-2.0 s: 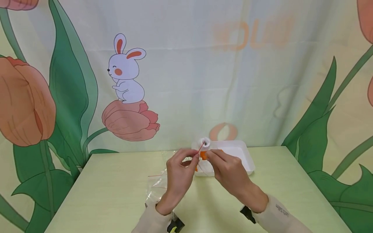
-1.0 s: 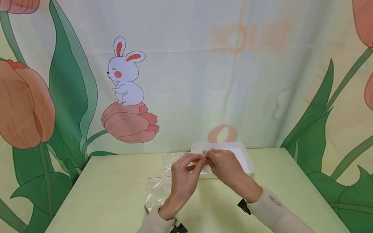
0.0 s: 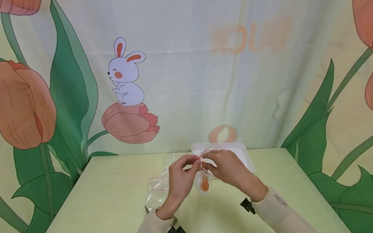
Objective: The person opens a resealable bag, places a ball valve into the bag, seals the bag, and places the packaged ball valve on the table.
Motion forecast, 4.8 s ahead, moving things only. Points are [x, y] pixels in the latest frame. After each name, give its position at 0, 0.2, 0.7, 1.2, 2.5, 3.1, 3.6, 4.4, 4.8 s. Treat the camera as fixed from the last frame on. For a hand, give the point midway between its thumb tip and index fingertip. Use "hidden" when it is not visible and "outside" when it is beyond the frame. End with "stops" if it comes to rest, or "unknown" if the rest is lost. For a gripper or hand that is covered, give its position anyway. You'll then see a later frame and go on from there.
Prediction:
white ball valve with orange handle: [205, 180] [202, 182] [199, 181] [197, 181] [197, 183] [201, 186] [203, 190] [204, 195] [204, 195]
clear resealable bag with red zip line: [203, 178] [202, 179] [199, 178] [198, 178] [197, 179] [199, 180] [201, 184] [199, 188] [200, 188]
left hand: [195, 155] [194, 154] [190, 153] [188, 152] [185, 154] [180, 156] [189, 155] [199, 162] [199, 163]
right hand: [197, 157] [198, 156] [204, 151] [208, 162] [202, 159] [202, 156] [202, 159] [201, 163] [201, 163]

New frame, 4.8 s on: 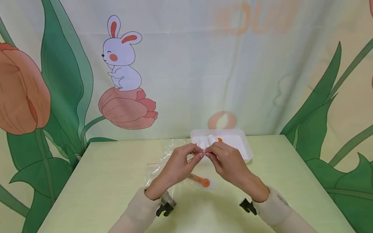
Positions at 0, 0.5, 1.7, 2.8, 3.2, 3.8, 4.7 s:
left hand: [197, 151] [198, 152] [194, 152] [193, 155] [196, 155] [194, 156] [190, 155]

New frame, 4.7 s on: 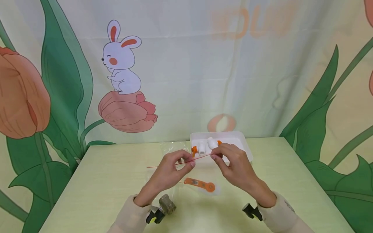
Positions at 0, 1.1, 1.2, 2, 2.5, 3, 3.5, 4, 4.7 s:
left hand: [190, 158] [185, 160] [186, 160] [184, 161] [182, 161] [180, 160] [178, 162] [176, 162] [176, 164]
right hand: [205, 152] [208, 151] [207, 152] [208, 151] [209, 150] [209, 150] [211, 150] [212, 150] [216, 156]

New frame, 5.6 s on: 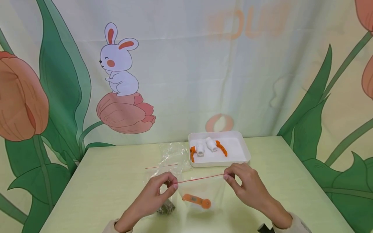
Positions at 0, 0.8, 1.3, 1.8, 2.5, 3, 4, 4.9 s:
left hand: [175, 179] [175, 179] [179, 173] [181, 168] [179, 166] [176, 166] [172, 150] [176, 148]
right hand: [217, 171] [214, 173] [211, 166] [206, 173] [204, 177] [203, 175] [201, 174] [199, 177]

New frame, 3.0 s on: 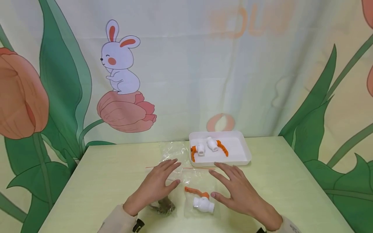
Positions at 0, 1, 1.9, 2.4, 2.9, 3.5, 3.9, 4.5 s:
clear resealable bag with red zip line: [174, 153] [174, 153] [174, 153] [174, 153] [178, 156] [172, 152] [169, 150] [171, 133]
left hand: [177, 165] [173, 149] [177, 148] [176, 153] [171, 151] [171, 138] [168, 131] [162, 119]
right hand: [204, 175] [202, 174] [200, 177] [200, 177] [201, 177] [201, 171] [201, 161] [202, 146]

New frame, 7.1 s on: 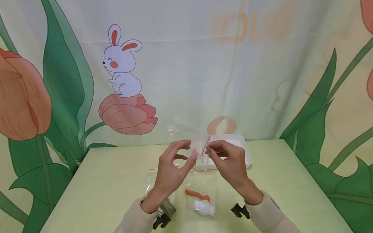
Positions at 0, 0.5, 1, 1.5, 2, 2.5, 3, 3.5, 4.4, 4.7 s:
clear resealable bag with red zip line: [190, 142] [190, 143] [194, 148] [195, 151] [195, 149] [194, 151] [187, 153] [182, 154] stops
left hand: [189, 145] [194, 149] [187, 148] [180, 149] [178, 150] [179, 150] [175, 150] [171, 150] stops
right hand: [201, 145] [197, 149] [199, 148] [206, 146] [209, 146] [208, 148] [205, 147] [208, 140] [209, 139] [211, 139]

